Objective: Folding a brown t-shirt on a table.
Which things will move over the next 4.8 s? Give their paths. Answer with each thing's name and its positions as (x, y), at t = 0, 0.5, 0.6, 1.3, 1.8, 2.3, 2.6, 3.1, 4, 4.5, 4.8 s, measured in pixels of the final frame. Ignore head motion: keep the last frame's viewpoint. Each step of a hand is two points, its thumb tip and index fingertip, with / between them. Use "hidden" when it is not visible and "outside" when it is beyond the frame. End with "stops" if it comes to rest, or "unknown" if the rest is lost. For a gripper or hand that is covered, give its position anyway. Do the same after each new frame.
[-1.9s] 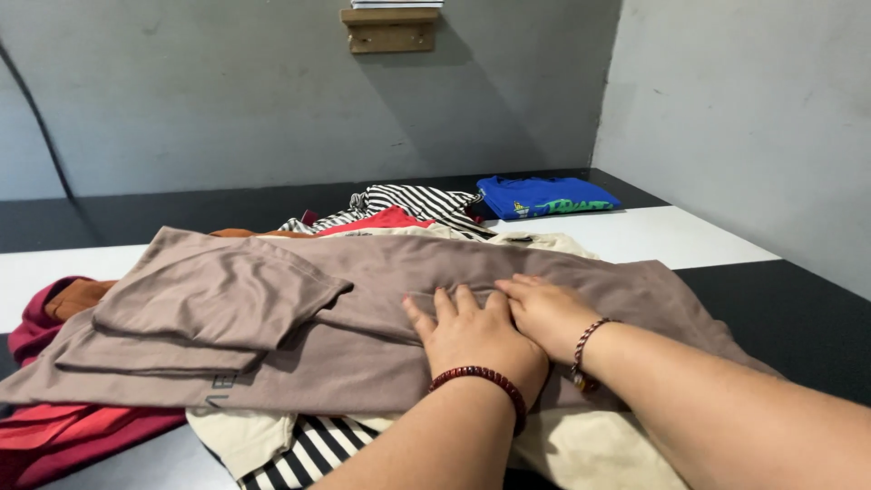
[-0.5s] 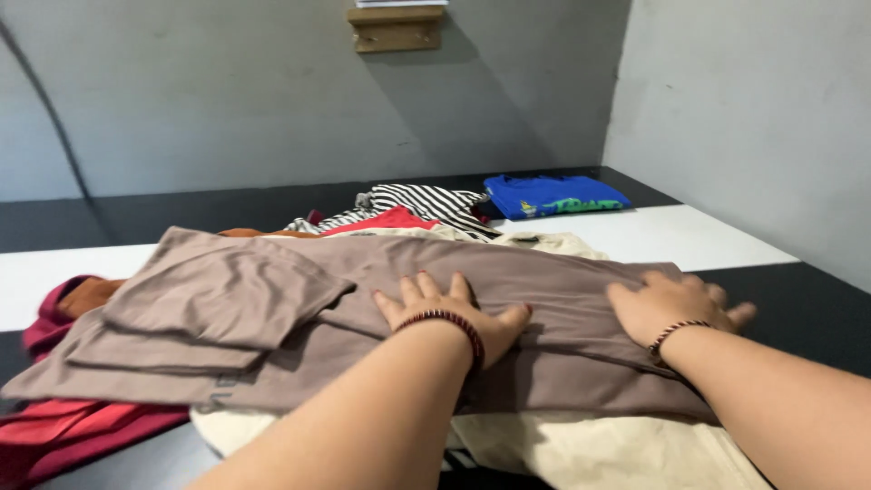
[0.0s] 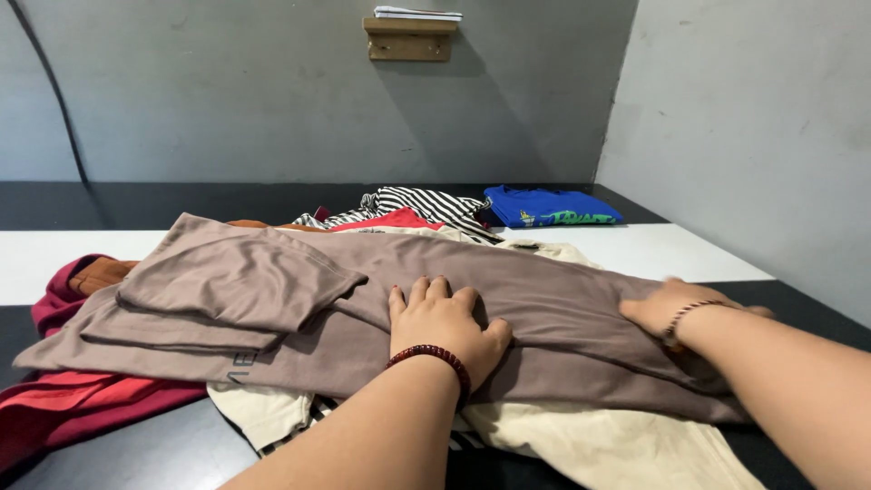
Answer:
brown t-shirt: (381, 313) (374, 313) (349, 316) (321, 298) (353, 313) (403, 325) (411, 330) (405, 308) (408, 321) (391, 330) (390, 330)
left hand: (499, 323)/(472, 311) (458, 277)/(468, 276) (406, 241)/(430, 233) (370, 278)/(394, 291) (359, 294)/(395, 301) (424, 262)/(465, 264) (416, 269)/(446, 289) (412, 275)/(444, 283) (430, 238)/(445, 253) (388, 249)/(421, 275) (403, 292)/(418, 276)
right hand: (628, 308)/(669, 291) (636, 252)/(652, 256) (586, 207)/(589, 224) (449, 300)/(456, 278) (482, 282)/(484, 301) (521, 294)/(546, 258) (487, 333)/(504, 294) (432, 344)/(436, 314) (509, 265)/(518, 246) (531, 253)/(535, 253) (497, 285)/(497, 270)

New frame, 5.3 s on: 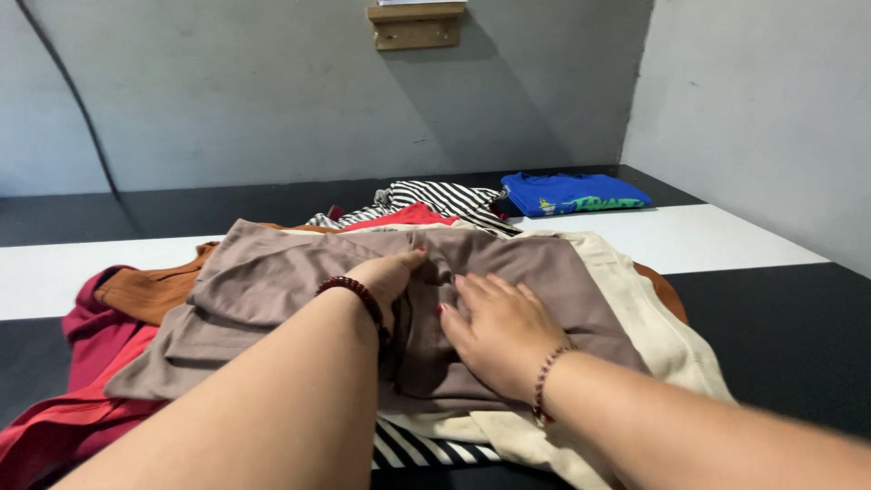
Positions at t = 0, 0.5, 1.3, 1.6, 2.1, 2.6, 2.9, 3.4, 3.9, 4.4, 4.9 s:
brown t-shirt: (415, 313) (416, 316) (387, 311) (365, 268) (372, 308) (383, 291) (434, 280) (407, 275) (393, 299) stops
left hand: (427, 243)/(444, 268) (417, 255)/(437, 280) (397, 261)/(412, 274) (293, 117)/(329, 138) (264, 251)/(273, 250) (294, 240)/(285, 248) (319, 232)/(333, 256) (267, 258)/(276, 252) (273, 294)/(239, 298) (233, 274)/(231, 303) (230, 288)/(203, 331)
right hand: (445, 312)/(459, 278) (441, 343)/(447, 285) (384, 374)/(400, 301) (442, 236)/(451, 225) (494, 236)/(472, 221) (399, 309)/(417, 261) (320, 335)/(324, 297) (303, 318)/(296, 311) (452, 273)/(464, 246) stops

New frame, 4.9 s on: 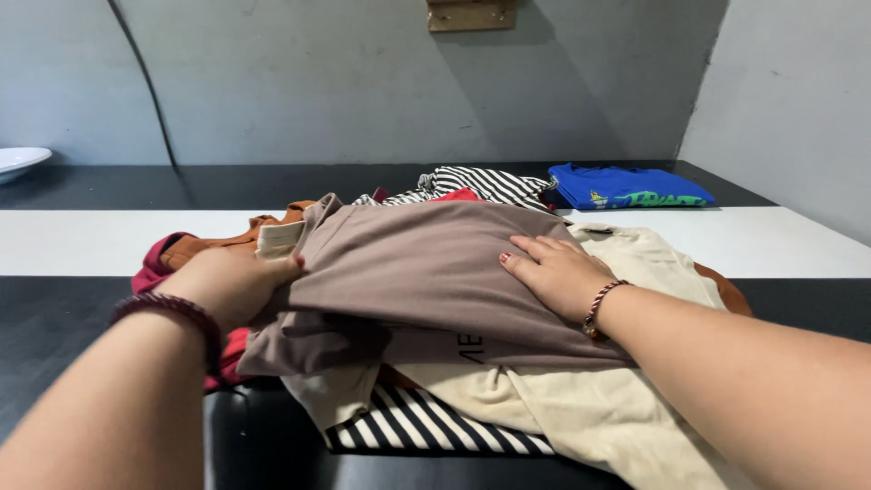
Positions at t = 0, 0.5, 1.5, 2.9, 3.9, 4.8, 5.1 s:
left hand: (292, 257)/(266, 296) (483, 230)/(480, 204) (390, 239)/(386, 231) (406, 278)/(373, 243) (429, 237)/(411, 224) (426, 261)/(409, 256) (404, 270)/(406, 270)
right hand: (505, 261)/(515, 237) (501, 302)/(500, 234) (462, 239)/(479, 216) (519, 257)/(532, 228) (436, 249)/(425, 226) (480, 247)/(492, 235) (444, 298)/(447, 258)

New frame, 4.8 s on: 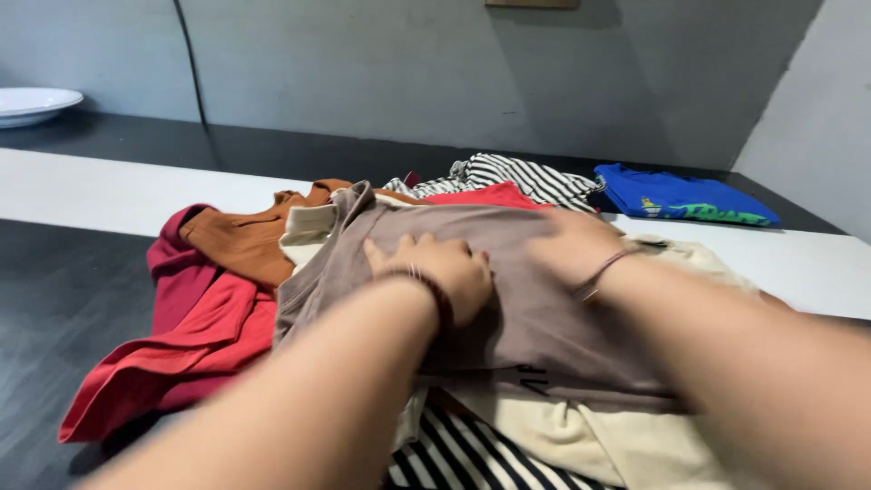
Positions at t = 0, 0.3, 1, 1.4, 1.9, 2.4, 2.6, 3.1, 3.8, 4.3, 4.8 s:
brown t-shirt: (497, 297) (497, 297) (497, 297) (497, 297) (495, 278) (592, 253) (837, 239) (724, 312) (528, 291) (504, 294) (512, 284)
left hand: (477, 261)/(453, 253) (455, 270)/(453, 269) (403, 272)/(359, 241) (583, 336)/(548, 276) (559, 327)/(537, 281) (543, 248)/(528, 230) (604, 165)/(585, 142) (618, 272)/(575, 242) (465, 210)/(515, 206) (422, 199)/(462, 202) (457, 167)/(455, 197)
right hand: (527, 249)/(538, 235) (492, 303)/(493, 258) (619, 290)/(655, 259) (630, 293)/(675, 250) (667, 205)/(612, 248) (646, 167)/(621, 189) (757, 104)/(686, 104) (701, 239)/(664, 251) (499, 238)/(507, 227) (483, 254)/(478, 229) (438, 310)/(437, 283)

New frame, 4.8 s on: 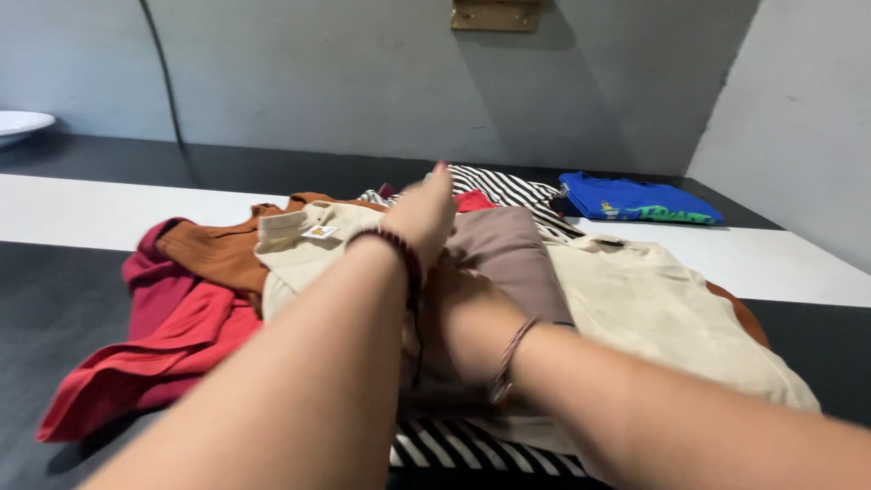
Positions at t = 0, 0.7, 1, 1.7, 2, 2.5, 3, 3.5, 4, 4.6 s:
brown t-shirt: (483, 279) (499, 309) (499, 309) (516, 297) (556, 112) (548, 287) (508, 293) (514, 289) (532, 289) (497, 305)
left hand: (440, 173)/(439, 202) (494, 242)/(467, 243) (468, 254)/(453, 233) (512, 310)/(444, 274) (443, 99)/(550, 116) (398, 227)/(457, 238) (485, 237)/(476, 218) (470, 277)/(449, 237) (469, 285)/(448, 267) (477, 283)/(451, 259)
right hand: (420, 308)/(420, 284) (490, 261)/(476, 243) (473, 339)/(501, 252) (521, 233)/(509, 249) (528, 106)/(518, 66) (440, 326)/(446, 268) (503, 252)/(479, 246) (602, 280)/(611, 280) (610, 279)/(621, 291) (632, 291)/(627, 258)

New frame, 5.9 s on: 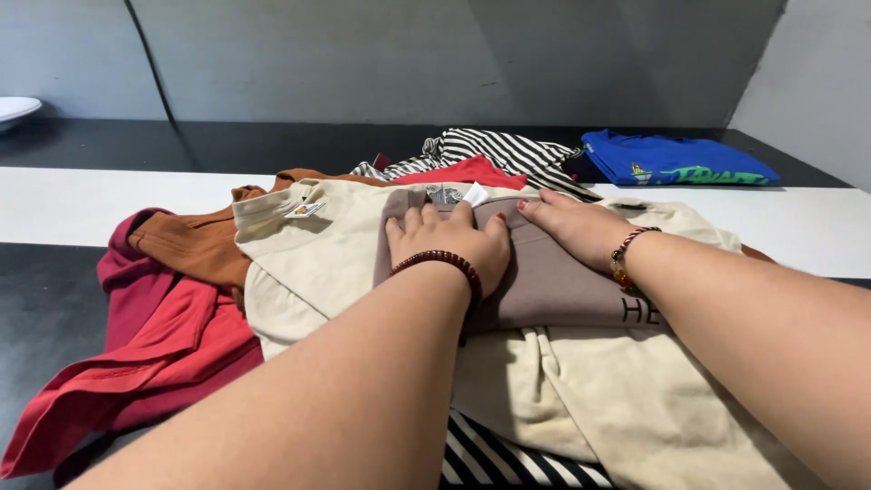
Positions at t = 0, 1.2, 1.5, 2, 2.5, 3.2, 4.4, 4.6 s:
brown t-shirt: (524, 265) (524, 265) (524, 265) (524, 265) (524, 265) (531, 237) (532, 267) (542, 257)
left hand: (494, 218)/(459, 203) (438, 240)/(410, 210) (437, 225)/(419, 222) (429, 227)/(415, 217) (426, 250)/(410, 241) (428, 219)/(432, 228) (428, 210)/(477, 223) (425, 214)/(468, 224)
right hand: (525, 206)/(544, 192) (521, 211)/(531, 187) (536, 180)/(573, 165) (555, 205)/(589, 182) (492, 261)/(538, 214) (596, 210)/(602, 229) (565, 236)/(569, 206) (592, 221)/(601, 187)

